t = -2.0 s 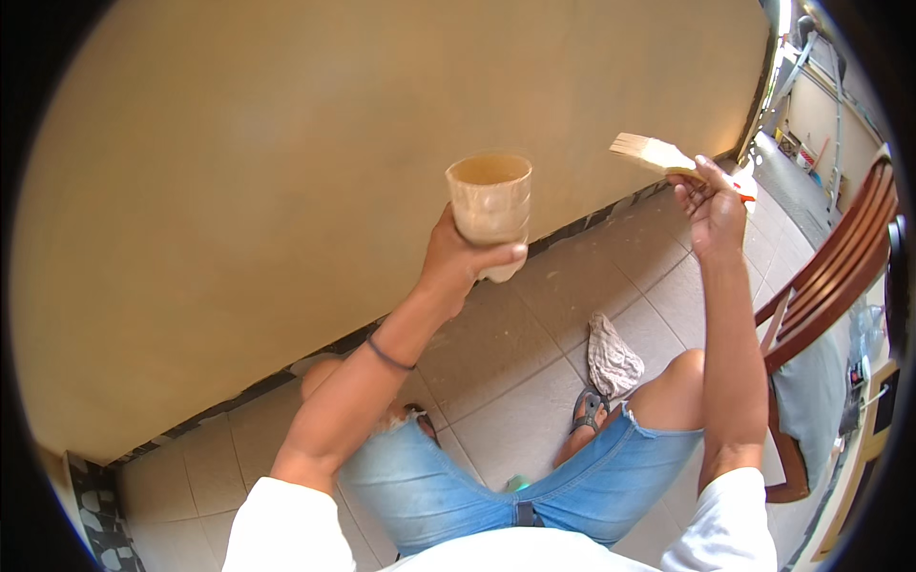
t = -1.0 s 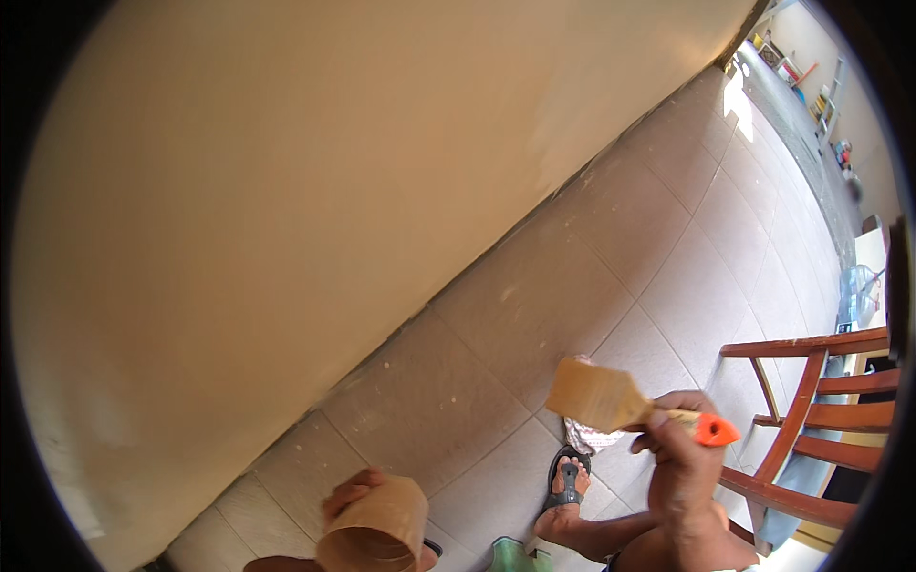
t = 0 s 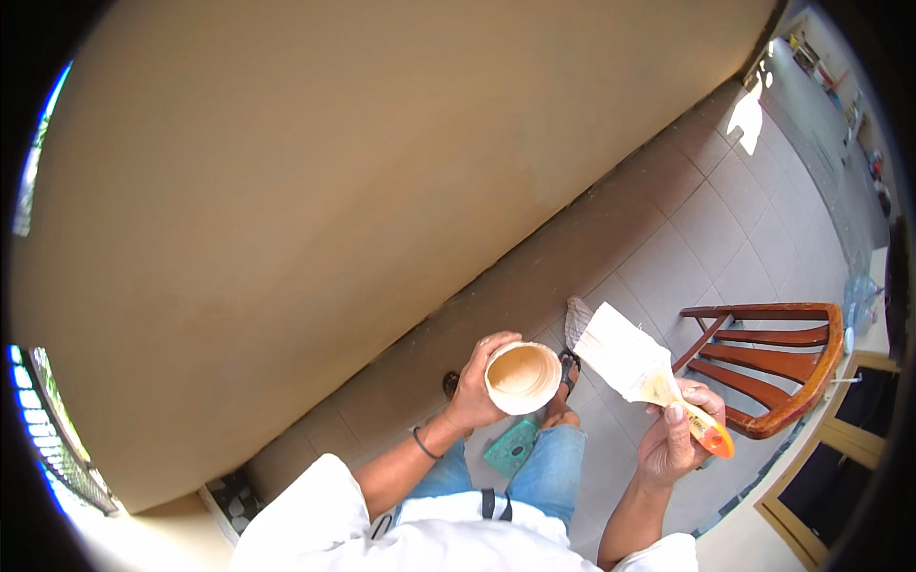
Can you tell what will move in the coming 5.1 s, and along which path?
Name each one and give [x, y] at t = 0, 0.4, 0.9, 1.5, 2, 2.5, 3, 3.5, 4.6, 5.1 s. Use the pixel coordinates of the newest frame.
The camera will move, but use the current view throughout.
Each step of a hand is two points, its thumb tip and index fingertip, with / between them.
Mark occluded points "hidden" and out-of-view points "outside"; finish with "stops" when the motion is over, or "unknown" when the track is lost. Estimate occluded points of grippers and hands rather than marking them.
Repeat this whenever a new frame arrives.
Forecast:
plastic cup of beige paint: [521, 376] [480, 389] [447, 431] [389, 505] [385, 493] [375, 467] [351, 451] [344, 445] [372, 459] [407, 438]
paintbrush with orange-tipped wooden handle: [655, 382] [601, 461] outside outside [331, 554] [324, 553] [312, 524] [321, 469] hidden hidden
left hand: [530, 398]/[514, 339] [491, 421]/[454, 354] [474, 455]/[394, 394] [435, 515]/[315, 463] [428, 504]/[324, 458] [405, 482]/[319, 433] [383, 473]/[304, 420] [383, 463]/[295, 415] [419, 489]/[327, 433] [464, 466]/[350, 408]
right hand: [672, 408]/[690, 390] [633, 492]/[664, 468] outside outside [341, 555]/[323, 555] [327, 546]/[319, 559] [317, 524]/[313, 531] [318, 470]/[329, 450] unknown

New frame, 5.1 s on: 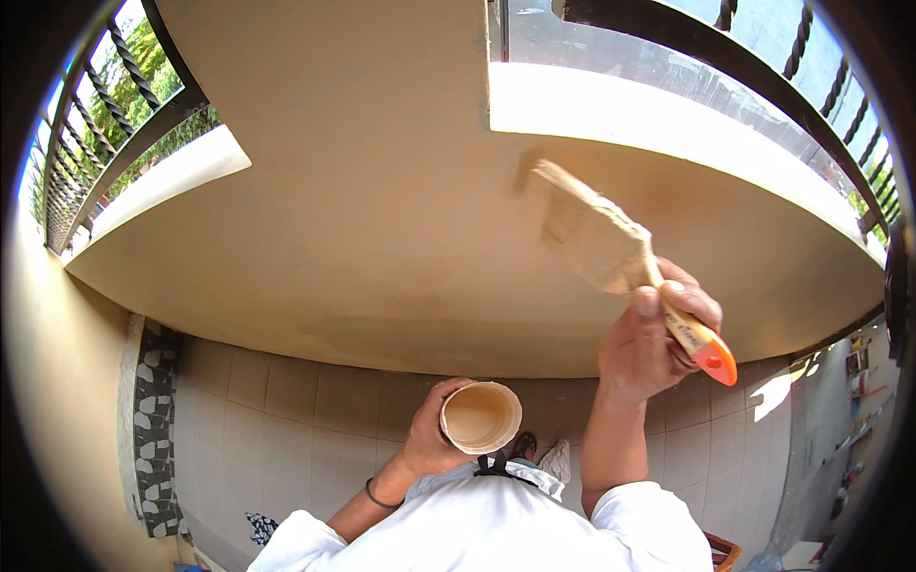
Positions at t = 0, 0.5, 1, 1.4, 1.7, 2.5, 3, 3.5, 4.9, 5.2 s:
plastic cup of beige paint: [481, 418] [483, 417] [501, 420] [540, 421] [566, 417] [582, 414] [566, 421] [486, 415] [393, 418] [396, 420]
paintbrush with orange-tipped wooden handle: [640, 269] [721, 277] [707, 278] [803, 300] [794, 289] [766, 292] [661, 278] [789, 285] [628, 290] [443, 327]
left hand: [491, 452]/[469, 383] [496, 450]/[482, 387] [513, 454]/[506, 394] [548, 457]/[543, 396] [572, 452]/[574, 393] [587, 444]/[592, 385] [574, 456]/[574, 395] [502, 455]/[494, 392] [410, 465]/[403, 402] [409, 468]/[398, 402]
right hand: [636, 296]/[673, 297] [723, 290]/[745, 293] [697, 287]/[727, 288] [805, 301]/[812, 306] [797, 294]/[808, 296] [753, 288]/[768, 294] [644, 300]/[661, 290] [782, 271]/[791, 277] [603, 287]/[616, 296] [443, 348]/[437, 341]

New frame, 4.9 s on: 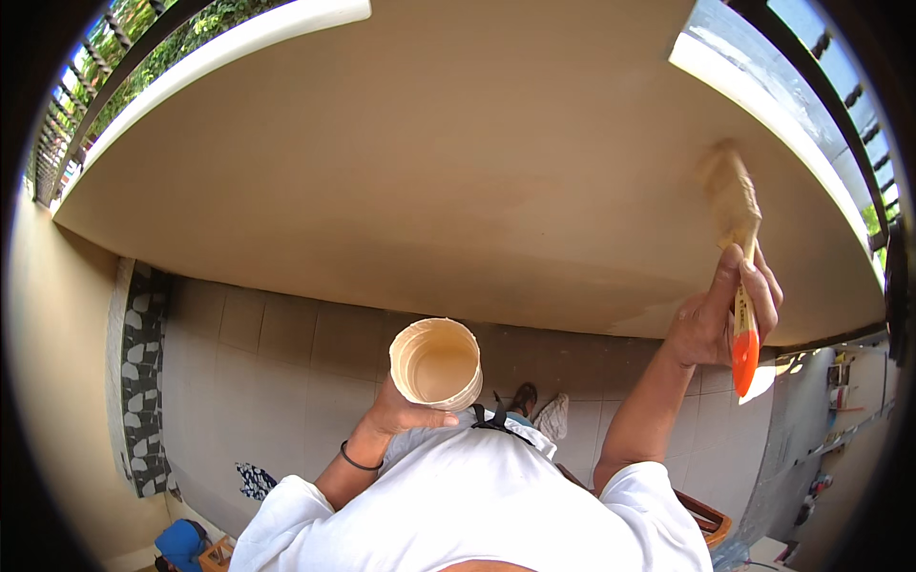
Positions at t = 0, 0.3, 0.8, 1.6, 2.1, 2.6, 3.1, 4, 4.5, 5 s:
plastic cup of beige paint: [437, 365] [439, 367] [439, 381] [434, 399] [396, 414] [362, 423] [357, 424] [338, 411] [374, 404] [374, 410]
paintbrush with orange-tipped wooden handle: [743, 250] [506, 261] [668, 226] [633, 240] [502, 266] [542, 252] [523, 263] [610, 261] [484, 288] [573, 270]
left hand: [455, 422]/[446, 346] [456, 425]/[440, 345] [441, 431]/[431, 350] [398, 405]/[416, 360] [347, 410]/[391, 373] [344, 445]/[376, 389] [339, 434]/[375, 392] [315, 389]/[360, 373] [344, 377]/[398, 362] [344, 387]/[391, 369]
right hand: [715, 242]/[734, 254] [502, 286]/[500, 277] [642, 234]/[652, 235] [605, 246]/[607, 249] [499, 281]/[499, 273] [531, 271]/[530, 266] [517, 274]/[518, 265] [599, 264]/[601, 264] [485, 304]/[480, 296] [558, 286]/[561, 277]

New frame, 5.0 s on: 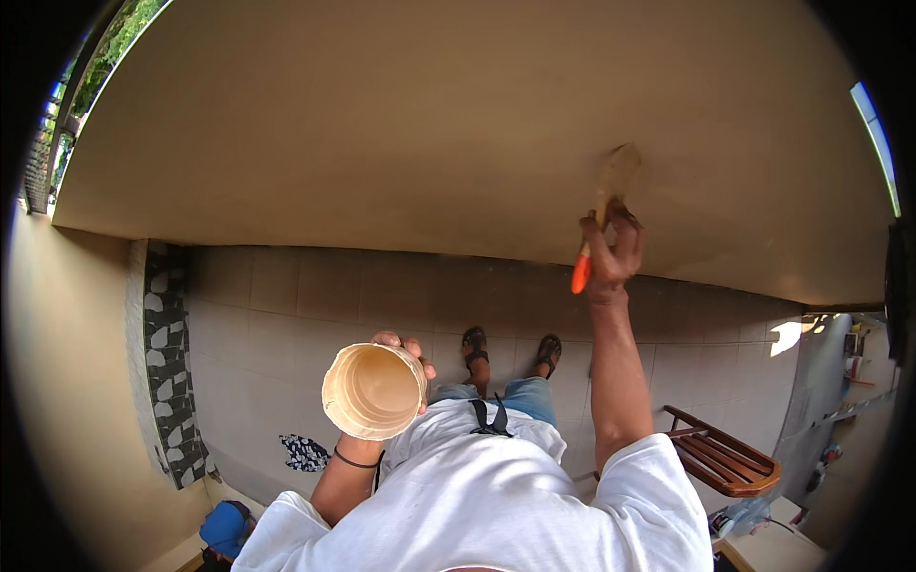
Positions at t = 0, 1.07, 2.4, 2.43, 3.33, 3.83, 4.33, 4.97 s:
paintbrush with orange-tipped wooden handle: [601, 212] [523, 229] [738, 149] [699, 133] [543, 191] [573, 202] [484, 230] [521, 142]
right hand: [584, 231]/[587, 220] [532, 242]/[522, 231] [707, 137]/[709, 134] [663, 141]/[662, 132] [537, 209]/[533, 207] [562, 216]/[557, 209] [499, 242]/[485, 235] [529, 180]/[512, 164]

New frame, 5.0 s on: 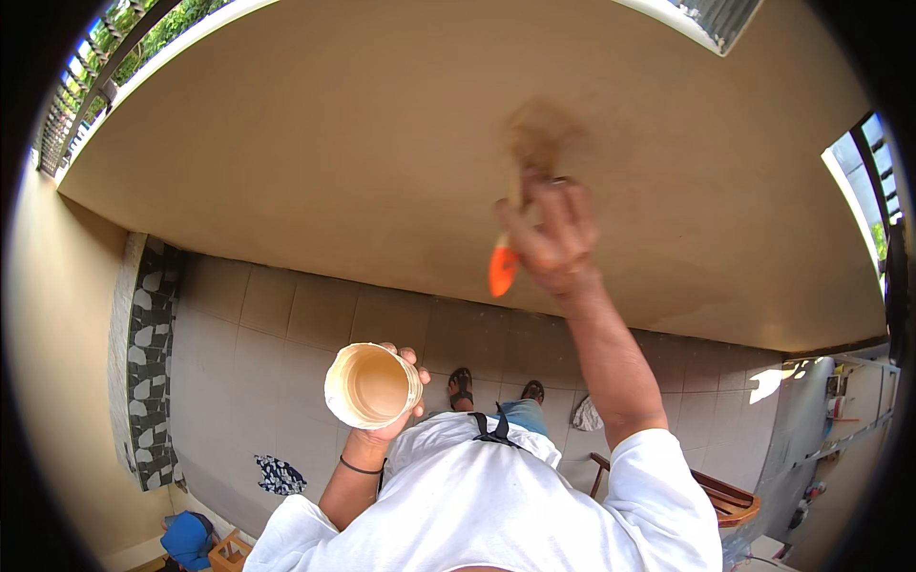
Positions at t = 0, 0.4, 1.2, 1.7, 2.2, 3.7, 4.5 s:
plastic cup of beige paint: [374, 386] [379, 392] [362, 406] [371, 408] [364, 414] [361, 399] [385, 362]
paintbrush with orange-tipped wooden handle: [522, 193] [505, 194] [455, 249] [516, 122] [455, 261] [479, 278] [554, 353]
left hand: [344, 375]/[390, 349] [346, 376]/[394, 354] [330, 399]/[367, 368] [339, 400]/[368, 370] [330, 416]/[355, 381] [334, 396]/[360, 362] [365, 353]/[407, 335]
right hand: [526, 224]/[514, 209] [498, 212]/[492, 205] [467, 260]/[449, 255] [500, 129]/[485, 121] [465, 265]/[451, 262] [481, 284]/[478, 274] [575, 374]/[568, 367]

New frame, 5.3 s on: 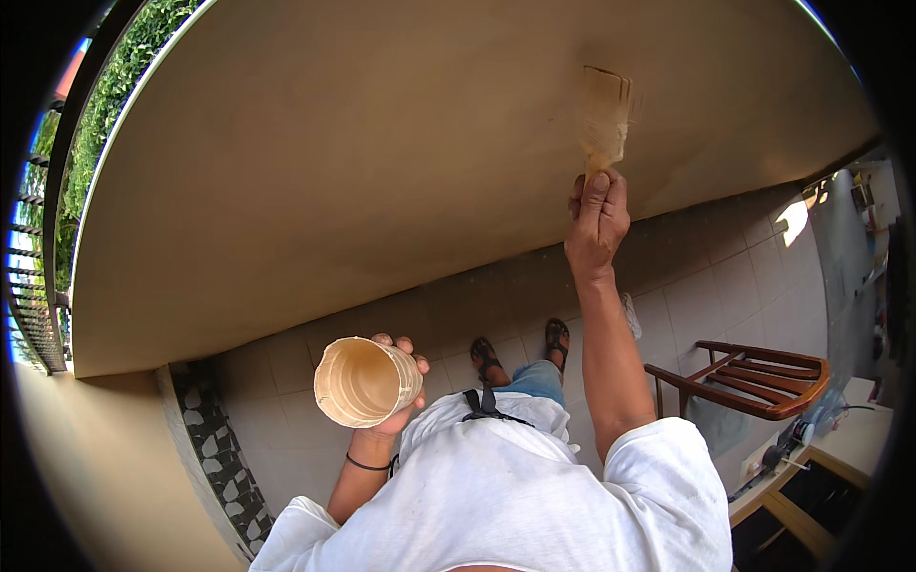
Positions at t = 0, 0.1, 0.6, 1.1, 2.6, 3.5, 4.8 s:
paintbrush with orange-tipped wooden handle: [600, 154] [567, 144] [612, 177] [545, 189] [504, 147] [429, 106] [382, 136]
left hand: [345, 369]/[385, 341] [341, 367]/[385, 344] [339, 372]/[382, 345] [334, 366]/[385, 340] [334, 382]/[369, 351] [339, 384]/[371, 354] [336, 401]/[355, 364]
right hand: [593, 177]/[584, 168] [568, 167]/[565, 161] [597, 190]/[585, 201] [552, 200]/[549, 225] [520, 150]/[518, 167] [420, 140]/[438, 142] [390, 128]/[396, 147]

